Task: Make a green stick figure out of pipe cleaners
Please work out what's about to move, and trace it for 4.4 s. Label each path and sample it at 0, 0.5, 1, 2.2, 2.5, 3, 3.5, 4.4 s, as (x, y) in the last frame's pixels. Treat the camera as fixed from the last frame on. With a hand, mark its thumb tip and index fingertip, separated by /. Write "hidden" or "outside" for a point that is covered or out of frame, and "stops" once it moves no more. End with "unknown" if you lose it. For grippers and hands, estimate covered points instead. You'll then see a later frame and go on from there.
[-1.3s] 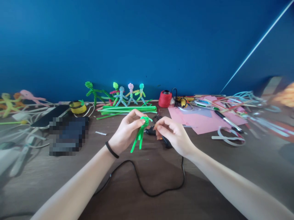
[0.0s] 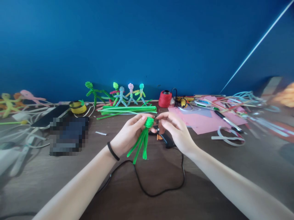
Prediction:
green pipe cleaner figure with coiled head: (146, 131) (148, 132) (148, 132) (150, 130) (150, 130) (150, 130) (150, 129) (153, 128)
left hand: (148, 117)/(153, 117) (154, 122)/(154, 126) (155, 121)/(154, 128) (157, 130)/(161, 124) (155, 130)/(161, 125) (156, 129)/(161, 125) (155, 127)/(161, 122) (153, 131)/(160, 123)
right hand: (162, 121)/(158, 120) (154, 128)/(153, 122) (154, 128)/(154, 123) (157, 128)/(158, 123) (158, 128)/(157, 123) (160, 129)/(157, 126) (161, 129)/(158, 126) (162, 129)/(160, 121)

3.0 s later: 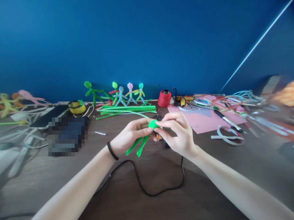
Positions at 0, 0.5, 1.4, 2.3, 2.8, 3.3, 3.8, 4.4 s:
left hand: (154, 130)/(160, 125) (154, 127)/(160, 123) (152, 132)/(159, 123) (150, 130)/(157, 121) stops
right hand: (159, 129)/(156, 126) (160, 130)/(157, 126) (161, 129)/(159, 121) (164, 129)/(158, 123) (165, 132)/(156, 125) (167, 131)/(159, 125) (165, 132)/(154, 124) (166, 133)/(156, 128)

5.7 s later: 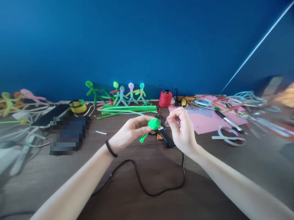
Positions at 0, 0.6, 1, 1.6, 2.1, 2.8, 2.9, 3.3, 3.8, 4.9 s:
green pipe cleaner figure with coiled head: (153, 126) (152, 130) (152, 132) (145, 123) (138, 121) (134, 120) (134, 120) (134, 121) (135, 122) (139, 123)
left hand: (152, 129)/(157, 121) (151, 134)/(159, 126) (151, 134)/(163, 130) (146, 122)/(152, 118) (141, 115)/(141, 113) (136, 111)/(141, 105) (136, 111)/(141, 107) (135, 111)/(140, 108) (137, 113)/(141, 113) (143, 122)/(142, 119)
right hand: (170, 118)/(171, 122) (169, 115)/(171, 125) (168, 115)/(171, 124) (162, 120)/(164, 129) (164, 133)/(171, 136) (191, 123)/(196, 125) (190, 121)/(195, 124) (183, 110)/(187, 117) (178, 115)/(176, 104) (176, 118)/(168, 117)

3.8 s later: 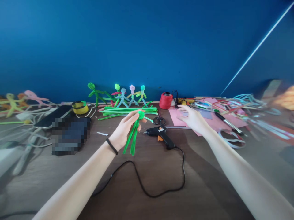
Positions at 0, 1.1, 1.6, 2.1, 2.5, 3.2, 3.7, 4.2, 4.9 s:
green pipe cleaner figure with coiled head: (138, 123) (141, 124) (143, 127) (130, 124) stops
single green pipe cleaner: hidden hidden hidden hidden hidden hidden (123, 110) (127, 106) (142, 96)
left hand: (140, 115)/(144, 114) (145, 123)/(144, 120) (146, 125)/(146, 121) (133, 121)/(133, 118) (133, 121)/(133, 119) (133, 122)/(134, 121) (131, 121)/(133, 120) stops
right hand: (179, 117)/(177, 106) (177, 120)/(169, 118) (170, 126)/(168, 129) (165, 117)/(166, 119) (161, 115)/(162, 113) (143, 112)/(143, 111) (141, 113)/(142, 112) (146, 104)/(143, 104) (159, 100)/(157, 104)

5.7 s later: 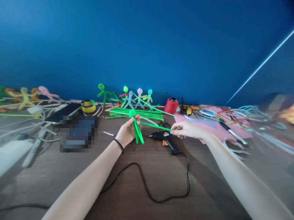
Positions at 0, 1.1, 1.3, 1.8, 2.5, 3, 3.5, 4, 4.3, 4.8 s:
green pipe cleaner figure with coiled head: (135, 123) (143, 124) (141, 122) (148, 123) (142, 121) (147, 123) (148, 124) (151, 127) (158, 135) (161, 145)
single green pipe cleaner: (155, 126) (157, 122) (157, 121) (166, 123) (163, 126) (163, 127) (164, 129) (175, 129) (178, 125) (178, 121)
black hot glue gun: (166, 137) (153, 130) (150, 129) stops
left hand: (134, 119)/(137, 117) (143, 121)/(146, 120) (142, 119)/(144, 119) (150, 121)/(152, 122) (146, 120)/(145, 120) (149, 119)/(148, 122) (149, 119)/(147, 124) (153, 123)/(150, 127) (160, 131)/(156, 134) (164, 143)/(162, 147)

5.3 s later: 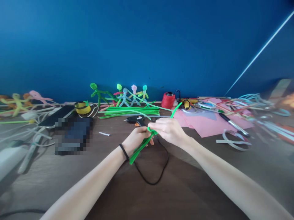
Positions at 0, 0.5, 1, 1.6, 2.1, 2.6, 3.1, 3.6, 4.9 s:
green pipe cleaner figure with coiled head: (147, 141) (144, 129) (141, 124) (142, 124) (143, 124) (148, 126) (153, 136) (153, 142) (144, 125)
single green pipe cleaner: (174, 113) (173, 116) (175, 124) (168, 159) (166, 159) (170, 162) (175, 159) (176, 112) (181, 129)
left hand: (153, 135)/(153, 137) (148, 126)/(145, 127) (141, 121)/(140, 122) (142, 121)/(140, 122) (144, 122)/(142, 123) (149, 125)/(148, 126) (155, 133)/(151, 131) (156, 140)/(157, 143) (145, 123)/(146, 123)
right hand: (152, 128)/(149, 130) (148, 133)/(145, 131) (149, 131)/(148, 133) (151, 126)/(148, 125) (152, 123)/(152, 128) (153, 129)/(154, 132) (154, 131)/(154, 132) (154, 132)/(154, 135) (150, 132)/(145, 130)

